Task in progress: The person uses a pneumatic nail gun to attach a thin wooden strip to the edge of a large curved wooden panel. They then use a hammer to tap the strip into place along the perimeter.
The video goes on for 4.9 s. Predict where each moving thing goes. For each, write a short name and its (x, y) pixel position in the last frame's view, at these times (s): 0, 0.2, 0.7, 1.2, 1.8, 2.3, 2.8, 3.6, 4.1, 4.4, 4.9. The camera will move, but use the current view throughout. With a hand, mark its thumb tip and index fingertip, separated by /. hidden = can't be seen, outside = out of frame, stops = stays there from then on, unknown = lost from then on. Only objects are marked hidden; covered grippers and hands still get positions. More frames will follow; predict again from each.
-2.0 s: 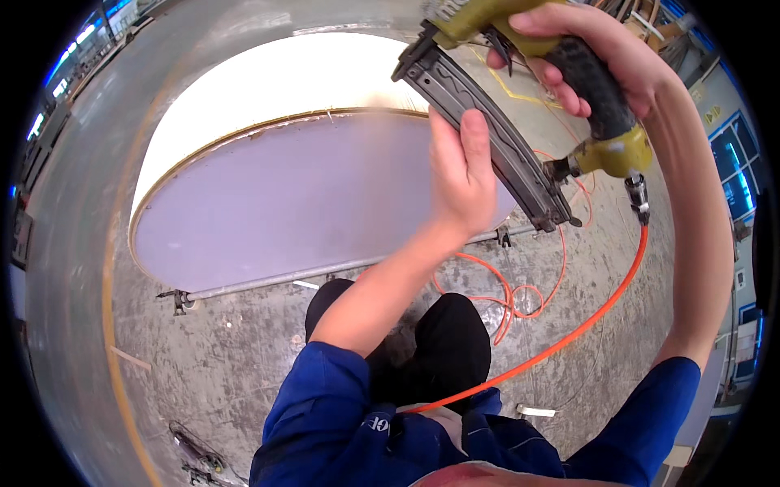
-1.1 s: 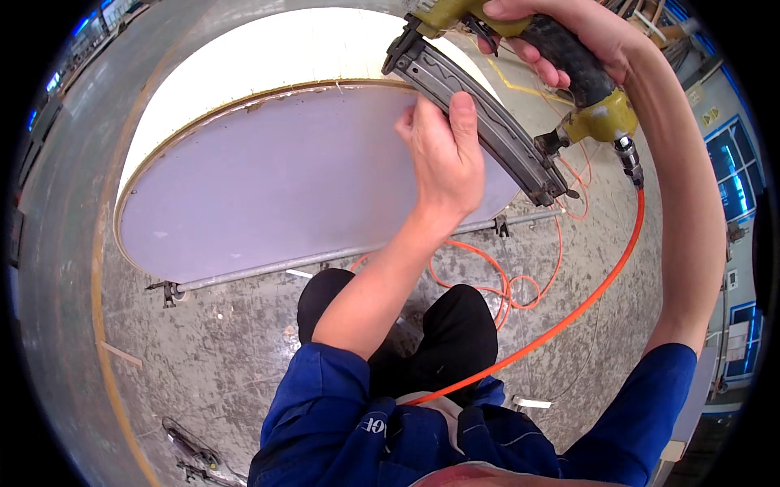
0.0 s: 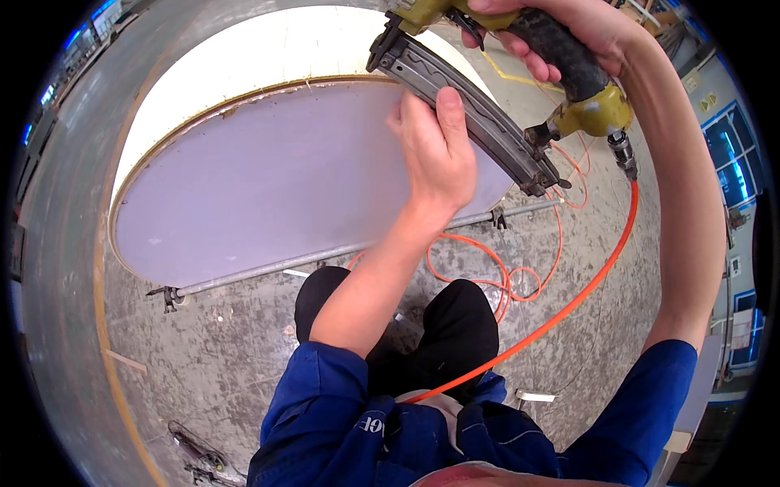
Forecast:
olive-green pneumatic nail gun: (507, 56) (501, 52) (505, 54) (509, 56) (507, 56) (511, 56) (522, 62) (529, 67) (536, 71) (541, 75) (545, 81)
left hand: (452, 90)/(449, 88) (447, 87)/(445, 88) (449, 87)/(448, 88) (450, 85)/(447, 108) (451, 87)/(446, 83) (458, 87)/(450, 85) (468, 94)/(459, 90) (477, 100)/(467, 94) (481, 100)/(475, 98) (490, 103)/(479, 98) (494, 105)/(483, 107)
right hand: (475, 2)/(480, 37) outside/(472, 32) (473, 1)/(480, 32) (474, 3)/(477, 32) (472, 2)/(477, 31) (479, 3)/(485, 33) (493, 13)/(496, 42) (508, 19)/(509, 46) (515, 27)/(513, 47) (523, 28)/(523, 44) (529, 37)/(529, 53)

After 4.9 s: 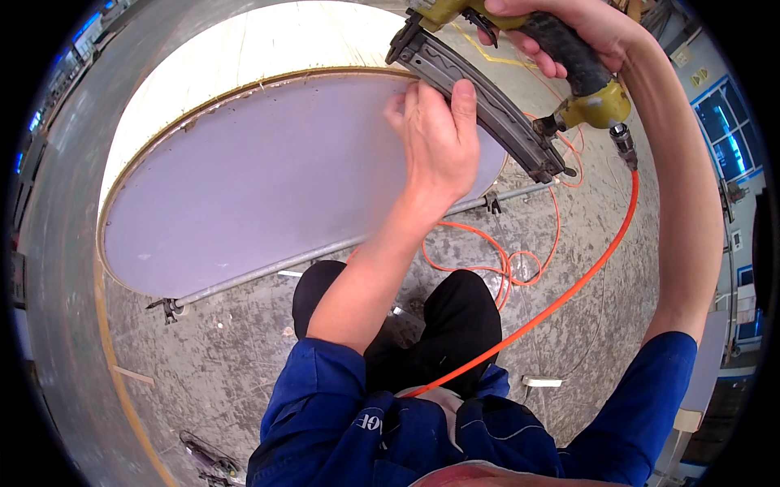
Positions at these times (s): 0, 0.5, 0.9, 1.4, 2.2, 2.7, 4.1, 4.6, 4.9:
olive-green pneumatic nail gun: (517, 55) (520, 62) (520, 62) (532, 70) (541, 78) (544, 82) (595, 146) (557, 180) (584, 176)
left hand: (463, 86)/(454, 90) (477, 92)/(461, 85) (477, 94)/(461, 86) (489, 98)/(473, 90) (498, 104)/(482, 95) (500, 107)/(484, 104) (548, 158)/(522, 148) (503, 173)/(499, 151) (541, 175)/(541, 161)
right hand: (492, 9)/(495, 27) (502, 16)/(507, 34) (503, 18)/(507, 35) (518, 26)/(517, 45) (527, 35)/(526, 58) (531, 39)/(532, 61) (630, 131)/(594, 116) (575, 185)/(552, 165) (598, 175)/(583, 168)

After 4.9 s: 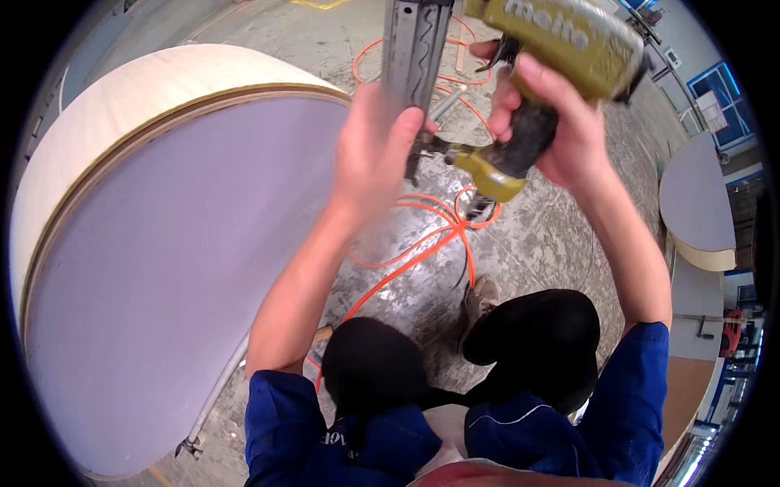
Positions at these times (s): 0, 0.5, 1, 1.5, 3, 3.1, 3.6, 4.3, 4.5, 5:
olive-green pneumatic nail gun: (502, 73) (458, 6) outside outside outside outside outside outside outside outside
left hand: (424, 109)/(416, 86) (381, 22)/outside (221, 54)/(219, 15) (172, 79)/(220, 25) (199, 49)/(225, 8) (203, 51)/(226, 11) (223, 45)/(244, 9) (244, 43)/(263, 13) (256, 42)/(270, 15) (274, 43)/(281, 18)
right hand: (528, 59)/(493, 60) outside unknown

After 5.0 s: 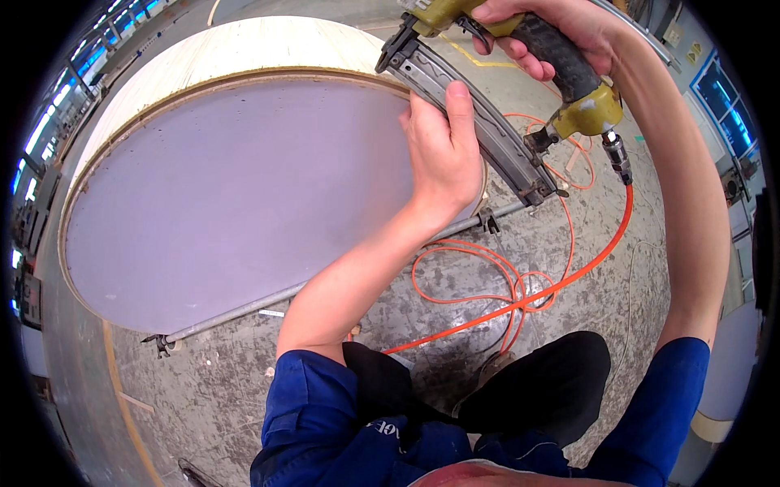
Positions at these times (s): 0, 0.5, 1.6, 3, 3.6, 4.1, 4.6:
olive-green pneumatic nail gun: (511, 71) (519, 81) (528, 92) (537, 105) (540, 114) stops
left hand: (455, 86)/(459, 71) (472, 94)/(468, 83) (485, 105)/(478, 96) (500, 118)/(488, 110) (504, 124)/(492, 114) (504, 130)/(493, 124) (507, 130)/(494, 125)

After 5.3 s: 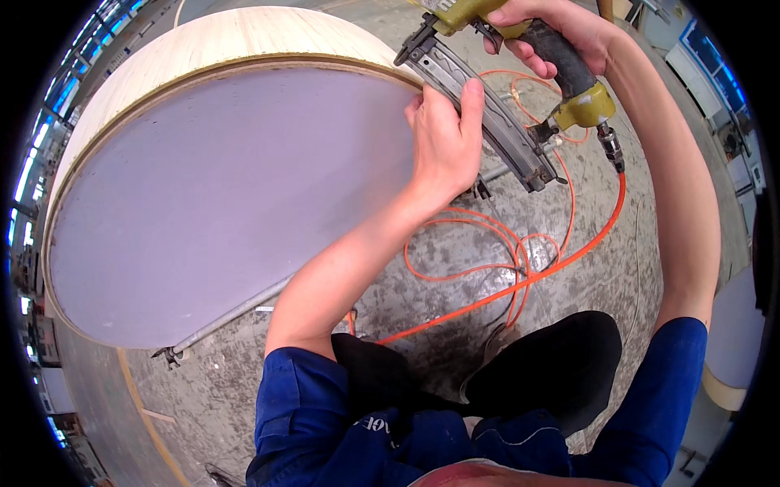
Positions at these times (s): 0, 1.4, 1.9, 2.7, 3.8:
olive-green pneumatic nail gun: (517, 69) (518, 77) (523, 84) (532, 95) (515, 100)
left hand: (476, 86)/(463, 82) (481, 91)/(466, 90) (488, 94)/(471, 100) (486, 96)/(478, 103) (467, 97)/(466, 103)
right hand: (493, 19)/(498, 48) (495, 26)/(500, 54) (503, 33)/(507, 58) (520, 45)/(511, 71) (512, 47)/(518, 76)

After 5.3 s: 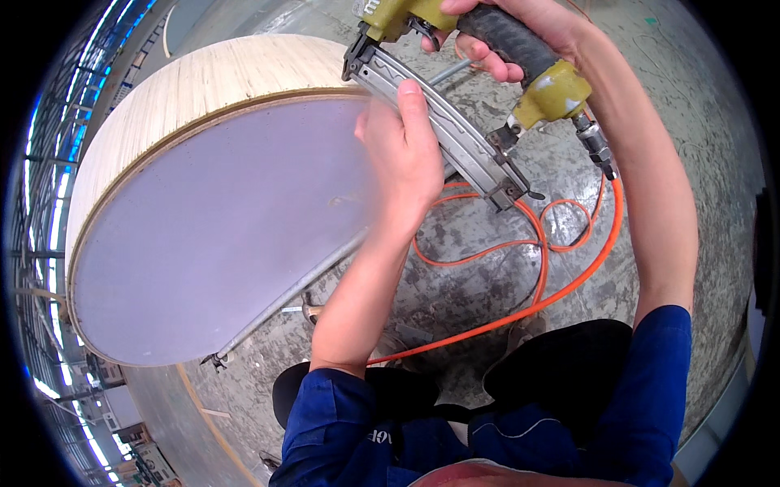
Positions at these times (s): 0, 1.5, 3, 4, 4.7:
olive-green pneumatic nail gun: (466, 71) (475, 80) (484, 92) (553, 196) (510, 220)
left hand: (405, 86)/(418, 103) (420, 90)/(426, 105) (436, 96)/(436, 102) (514, 237)/(521, 206) (339, 334)/(339, 323)
right hand: (443, 5)/(446, 40) (459, 18)/(460, 51) (471, 31)/(473, 62) (565, 172)/(560, 179) (510, 202)/(509, 207)

